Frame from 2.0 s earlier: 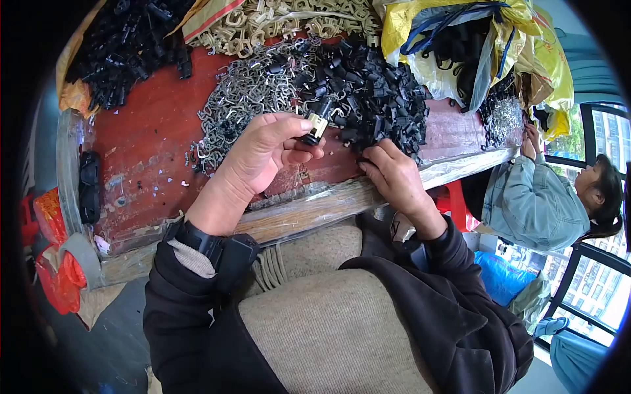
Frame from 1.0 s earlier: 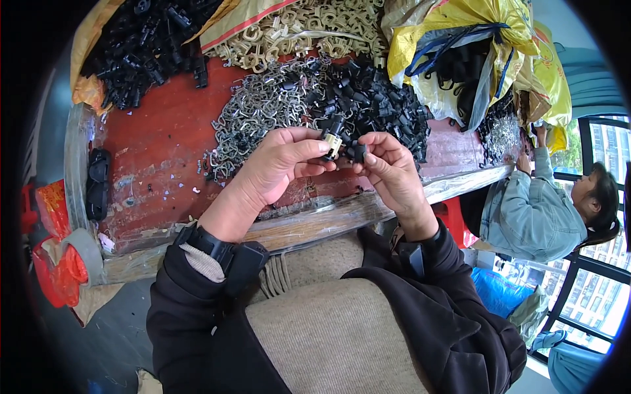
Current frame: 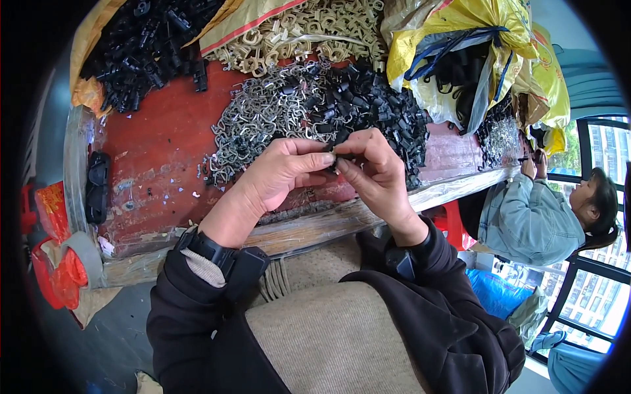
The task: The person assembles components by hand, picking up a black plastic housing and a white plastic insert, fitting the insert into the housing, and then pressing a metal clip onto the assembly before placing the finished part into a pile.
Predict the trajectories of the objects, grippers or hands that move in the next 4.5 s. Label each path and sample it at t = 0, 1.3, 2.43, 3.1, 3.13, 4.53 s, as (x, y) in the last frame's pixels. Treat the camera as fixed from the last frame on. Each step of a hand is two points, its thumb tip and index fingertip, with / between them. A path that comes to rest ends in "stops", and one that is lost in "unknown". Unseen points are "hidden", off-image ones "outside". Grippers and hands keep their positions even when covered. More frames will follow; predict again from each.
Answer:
black plastic housing with cream insert: (335, 154) (320, 147) (318, 151) (327, 177) (327, 176) hidden
black plastic handle sleeve: hidden hidden (467, 115) (354, 166) (355, 165) (329, 177)
left hand: (329, 155)/(337, 152) (313, 146)/(321, 151) (312, 149)/(314, 142) (326, 177)/(328, 166) (325, 175)/(327, 165) (317, 167)/(317, 159)
right hand: (341, 163)/(342, 144) (385, 135)/(391, 118) (474, 122)/(472, 112) (353, 157)/(346, 148) (356, 158)/(350, 148) (338, 157)/(336, 157)

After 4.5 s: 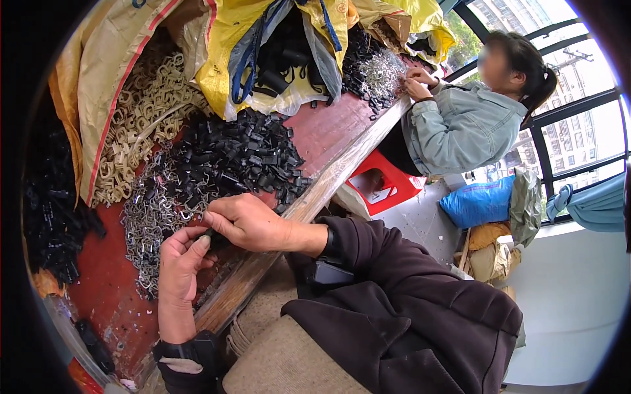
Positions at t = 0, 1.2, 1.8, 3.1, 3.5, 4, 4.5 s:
black plastic handle sleeve: (219, 239) (210, 225) (253, 217) hidden hidden hidden hidden
black plastic housing: hidden hidden hidden (198, 229) (140, 217) (132, 218) (152, 220)
left hand: (205, 238)/(205, 229) (203, 230)/(198, 207) (201, 231)/(199, 207) (193, 236)/(196, 222) (135, 229)/(143, 212) (128, 229)/(135, 216) (156, 231)/(160, 219)
right hand: (208, 222)/(212, 220) (195, 225)/(185, 210) (260, 179)/(234, 201) (215, 221)/(201, 212) (224, 189)/(216, 184) (198, 217)/(194, 214) (201, 203)/(211, 214)

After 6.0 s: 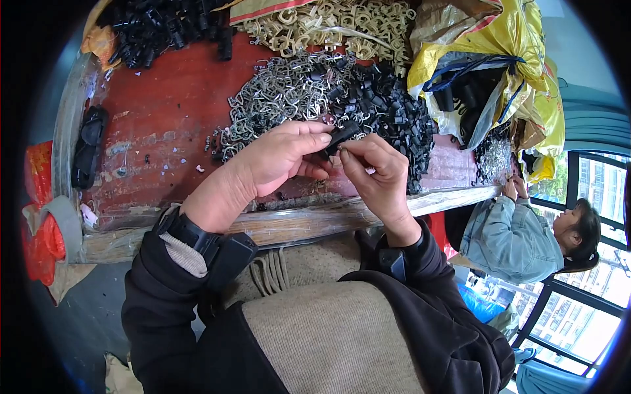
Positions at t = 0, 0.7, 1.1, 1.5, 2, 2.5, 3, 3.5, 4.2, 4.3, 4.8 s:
black plastic housing: (338, 137) (339, 148) (340, 141) (319, 136) (312, 127) (324, 139) (339, 144) (340, 131) (336, 120) (336, 123) (340, 128)
U-shaped metal clip: (338, 149) (346, 141) (351, 137) hidden hidden hidden hidden hidden (355, 135) (354, 137) (345, 137)
left hand: (326, 138)/(342, 134) (337, 153)/(342, 154) (326, 148)/(333, 143) (313, 136)/(316, 130) (302, 130)/(305, 119) (316, 140)/(323, 127) (331, 144)/(336, 131) (323, 132)/(332, 128) (322, 128)/(329, 120) (322, 130)/(328, 121) (323, 134)/(331, 126)
right hand: (347, 152)/(345, 149) (341, 163)/(342, 160) (352, 144)/(359, 138) (350, 124)/(359, 119) (366, 113)/(375, 115) (339, 130)/(332, 137) (342, 135)/(332, 136) (342, 146)/(344, 137) (367, 129)/(359, 137) (367, 131)/(360, 137) (348, 140)/(352, 141)

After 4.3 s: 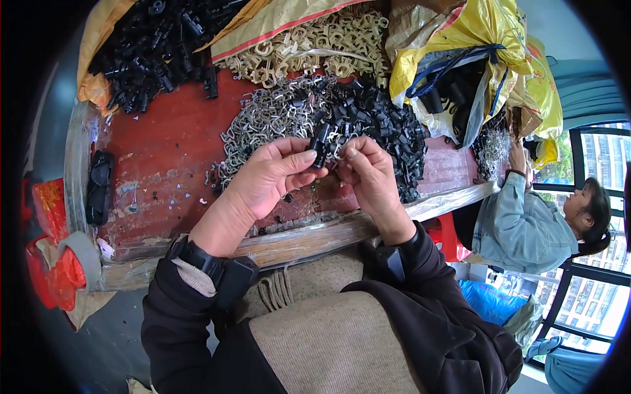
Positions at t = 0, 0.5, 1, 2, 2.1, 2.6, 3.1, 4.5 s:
black plastic housing: (320, 145) (325, 149) (327, 154) (327, 157) (326, 157) (323, 155) (306, 127) (342, 159)
left hand: (307, 153)/(314, 144) (309, 157)/(317, 147) (311, 158)/(320, 151) (312, 161)/(319, 156) (312, 161)/(320, 158) (314, 165)/(320, 160) (297, 138)/(305, 133) (329, 168)/(335, 160)
right hand: (351, 147)/(346, 154) (333, 159)/(337, 159) (343, 164)/(349, 161) (331, 167)/(338, 164) (330, 167)/(337, 163) (327, 171)/(337, 163) (342, 115)/(345, 101) (363, 156)/(358, 163)

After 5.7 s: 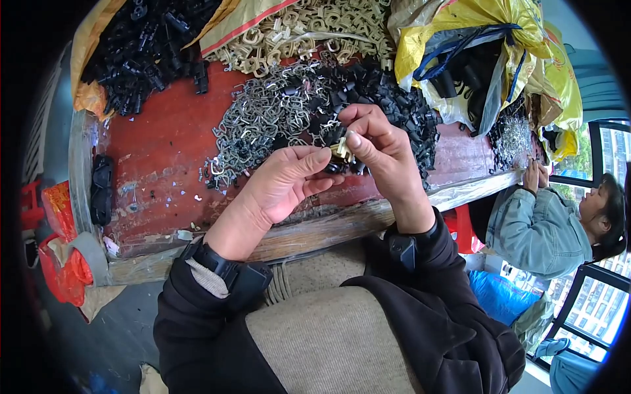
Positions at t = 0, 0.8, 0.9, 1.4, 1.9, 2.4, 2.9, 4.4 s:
black plastic housing: (337, 143) (322, 134) (321, 134) (329, 136) (335, 139) (337, 140) (339, 148) (351, 165)
cream plastic insert: (343, 149) (322, 140) (321, 140) (329, 143) (335, 146) (336, 147) hidden (340, 164)
black plastic handle sleeve: (444, 85) (444, 85) (444, 85) (444, 85) (444, 85) (444, 85) (444, 85) (492, 132)
left hand: (323, 152)/(333, 154) (314, 138)/(324, 140) (313, 138)/(323, 139) (321, 144)/(327, 138) (327, 148)/(333, 140) (328, 149)/(334, 143) (329, 154)/(338, 154) (336, 161)/(345, 155)
right hand: (348, 141)/(348, 143) (354, 156)/(360, 145) (353, 156)/(359, 146) (358, 150)/(356, 152) (354, 152)/(350, 153) (342, 159)/(345, 146) (340, 168)/(344, 141) (513, 134)/(489, 123)

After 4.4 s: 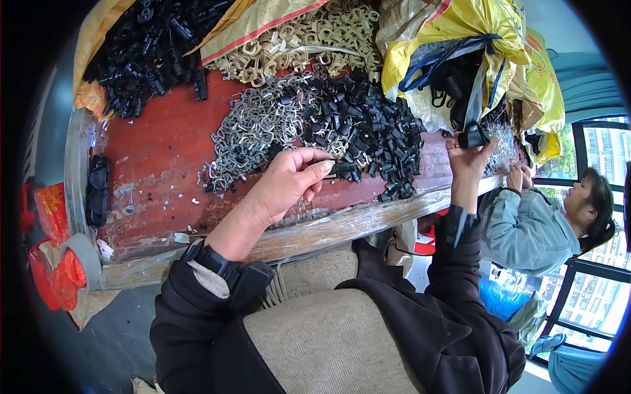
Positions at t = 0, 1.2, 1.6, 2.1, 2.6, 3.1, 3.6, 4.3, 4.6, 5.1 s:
black plastic housing: (341, 170) (324, 178) (327, 177) (331, 174) hidden hidden hidden hidden hidden hidden
black plastic handle sleeve: (472, 137) (348, 188) (346, 195) (346, 188) (348, 191) (427, 252) hidden hidden hidden hidden
black plastic housing: (200, 85) (200, 85) (200, 85) (200, 85) (200, 85) (200, 85) (200, 85) (196, 108) (199, 110) (206, 109)
left hand: (327, 167)/(335, 161) (333, 178)/(334, 172) (334, 174)/(334, 163) (337, 189)/(336, 156) (333, 187)/(331, 152) (235, 105)/(228, 86) (209, 101)/(210, 73) (217, 106)/(209, 83) (215, 107)/(206, 82) (231, 78)/(240, 86)
right hand: (493, 137)/(470, 129) (331, 206)/(335, 172) (356, 231)/(327, 151) (360, 207)/(328, 152) (363, 187)/(339, 162) (429, 243)/(410, 242) (393, 257)/(387, 247) (277, 168)/(273, 160) (278, 168)/(278, 160) (294, 170)/(291, 162)

